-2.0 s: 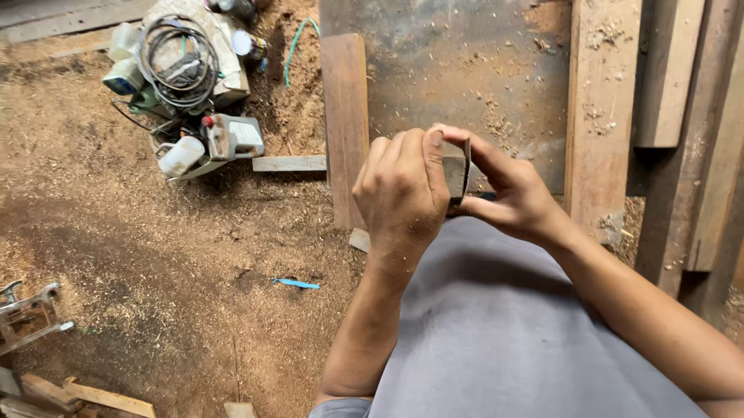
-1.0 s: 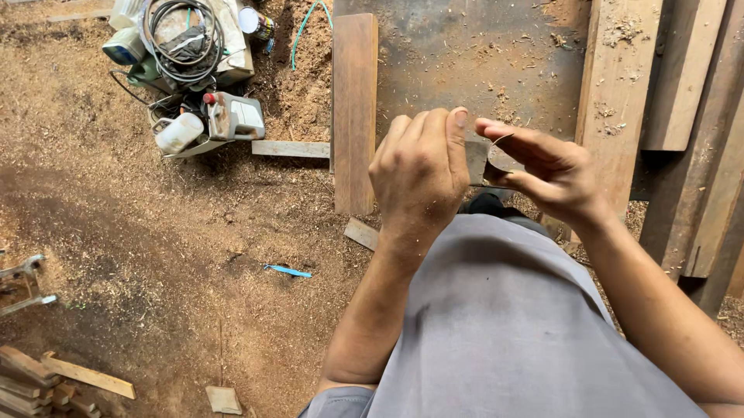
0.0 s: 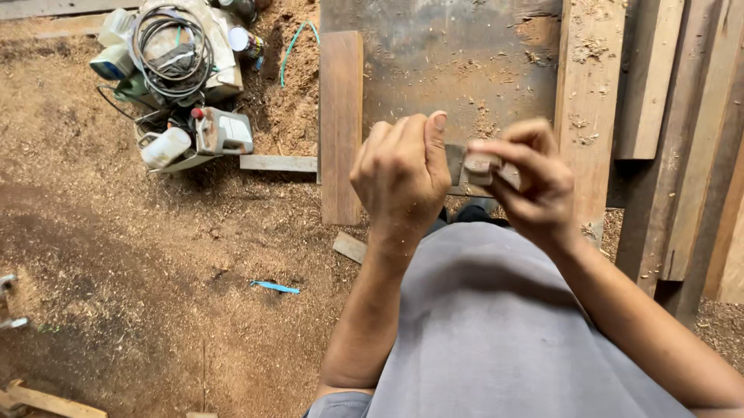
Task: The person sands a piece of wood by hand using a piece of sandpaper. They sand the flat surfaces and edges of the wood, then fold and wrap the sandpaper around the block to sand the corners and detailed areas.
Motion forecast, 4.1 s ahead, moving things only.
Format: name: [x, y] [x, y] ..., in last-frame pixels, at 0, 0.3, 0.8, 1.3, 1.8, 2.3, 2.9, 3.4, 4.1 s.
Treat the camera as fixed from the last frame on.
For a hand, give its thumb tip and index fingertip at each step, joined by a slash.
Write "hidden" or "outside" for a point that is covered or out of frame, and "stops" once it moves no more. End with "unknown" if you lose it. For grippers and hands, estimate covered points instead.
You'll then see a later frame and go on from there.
brown sandpaper piece: [482, 166] [486, 150] [484, 181] [478, 174] [464, 180] [473, 184] [471, 182] [473, 129] [465, 155]
left hand: [439, 110]/[432, 129] [444, 115]/[436, 136] [443, 117]/[434, 138] [444, 124]/[434, 147] [436, 122]/[428, 146] [438, 124]/[427, 153] [437, 122]/[430, 147] stops
right hand: [477, 178]/[479, 146] [483, 171]/[492, 158] [474, 196]/[476, 152] [465, 214]/[492, 146] [452, 221]/[458, 206] [479, 205]/[497, 154] [470, 193]/[479, 164] [473, 159]/[475, 129] [470, 184]/[464, 137]

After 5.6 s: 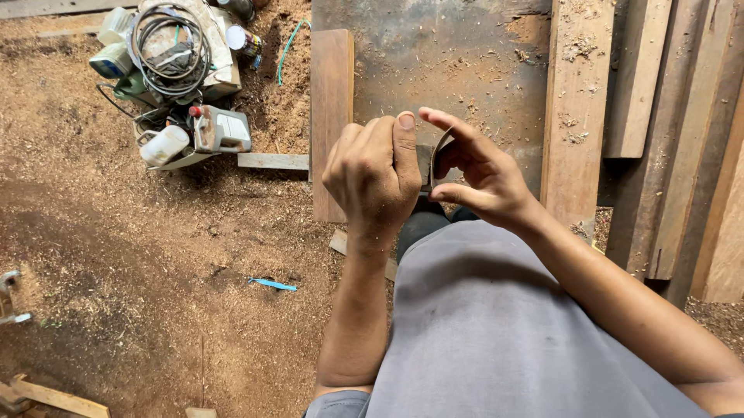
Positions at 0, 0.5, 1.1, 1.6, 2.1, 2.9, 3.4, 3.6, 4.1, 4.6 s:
brown sandpaper piece: [441, 157] [443, 151] [403, 169] [419, 154] [415, 161] [413, 160] [407, 162] [425, 152] [422, 157] [412, 151]
long squared wood piece: [423, 167] [420, 163] [379, 168] [384, 161] [383, 159] [390, 163] [385, 157] stops
left hand: [405, 113]/[401, 138] [400, 115]/[399, 134] [358, 120]/[369, 147] [363, 115]/[370, 141] [357, 111]/[367, 136] [370, 114]/[374, 137] [363, 112]/[373, 135] [371, 115]/[376, 138] [363, 110]/[368, 133] [364, 109]/[368, 131]
right hand: [433, 200]/[435, 117] [426, 190]/[433, 113] [406, 203]/[405, 126] [405, 187]/[405, 117] [407, 193]/[403, 127] [405, 195]/[400, 122] [407, 203]/[397, 129] [410, 186]/[405, 124] [411, 191]/[403, 127] [407, 191]/[392, 118]

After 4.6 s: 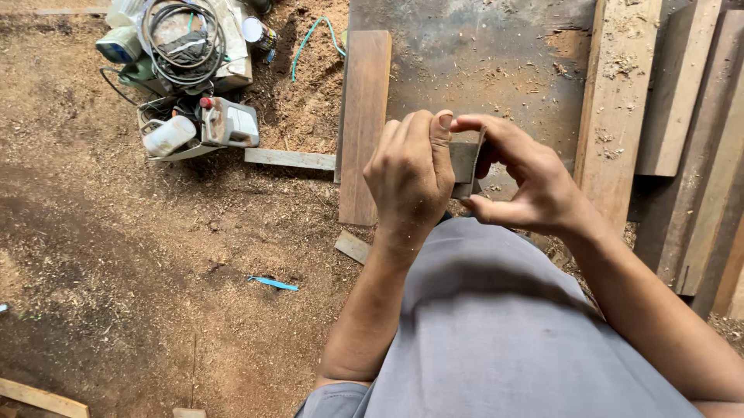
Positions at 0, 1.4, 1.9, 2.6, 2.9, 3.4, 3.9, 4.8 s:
brown sandpaper piece: [479, 159] [458, 184] [500, 160] [489, 168] [461, 196] [465, 172] [465, 175] [462, 180]
long squared wood piece: [462, 165] [440, 177] [474, 181] [467, 181] [446, 181] [439, 176] [443, 172] [446, 169]
left hand: [442, 113]/[435, 136] [422, 126]/[421, 150] [471, 128]/[459, 151] [452, 133]/[450, 158] [427, 130]/[432, 156] [415, 125]/[422, 151] [422, 117]/[426, 145] [425, 115]/[431, 146]
right hand: [467, 200]/[462, 124] [458, 219]/[448, 140] [497, 199]/[513, 114] [464, 205]/[490, 127] [454, 232]/[462, 148] [449, 204]/[455, 127] [453, 202]/[459, 126] [447, 219]/[464, 136]

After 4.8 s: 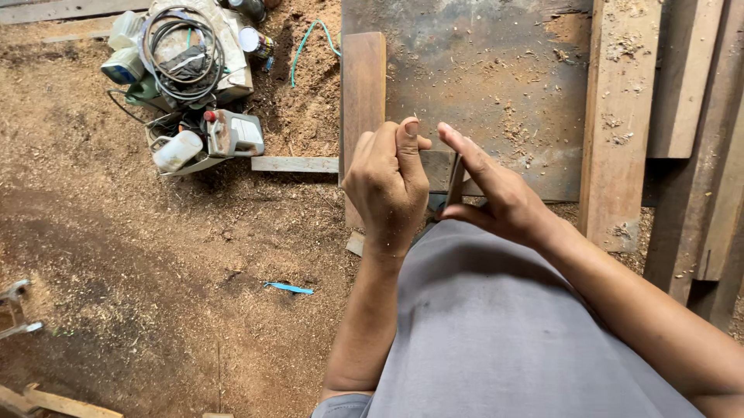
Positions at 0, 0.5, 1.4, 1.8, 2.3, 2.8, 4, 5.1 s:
brown sandpaper piece: [455, 180] [456, 165] [452, 182] [444, 191] [462, 181] [459, 179] [454, 177] [456, 167]
long squared wood piece: [436, 171] [433, 160] [421, 189] [418, 187] [433, 191] [433, 184] [436, 176] [427, 169]
left hand: [410, 120]/[420, 148] [405, 114]/[415, 141] [377, 147]/[398, 170] [376, 143]/[397, 165] [393, 144]/[410, 167] [395, 139]/[409, 161] [411, 126]/[416, 152] [397, 123]/[408, 151]
right hand: [444, 219]/[453, 136] [436, 196]/[461, 122] [455, 213]/[441, 149] [443, 220]/[435, 149] [454, 206]/[447, 144] [443, 211]/[441, 137] [446, 218]/[451, 134] [441, 200]/[438, 130]

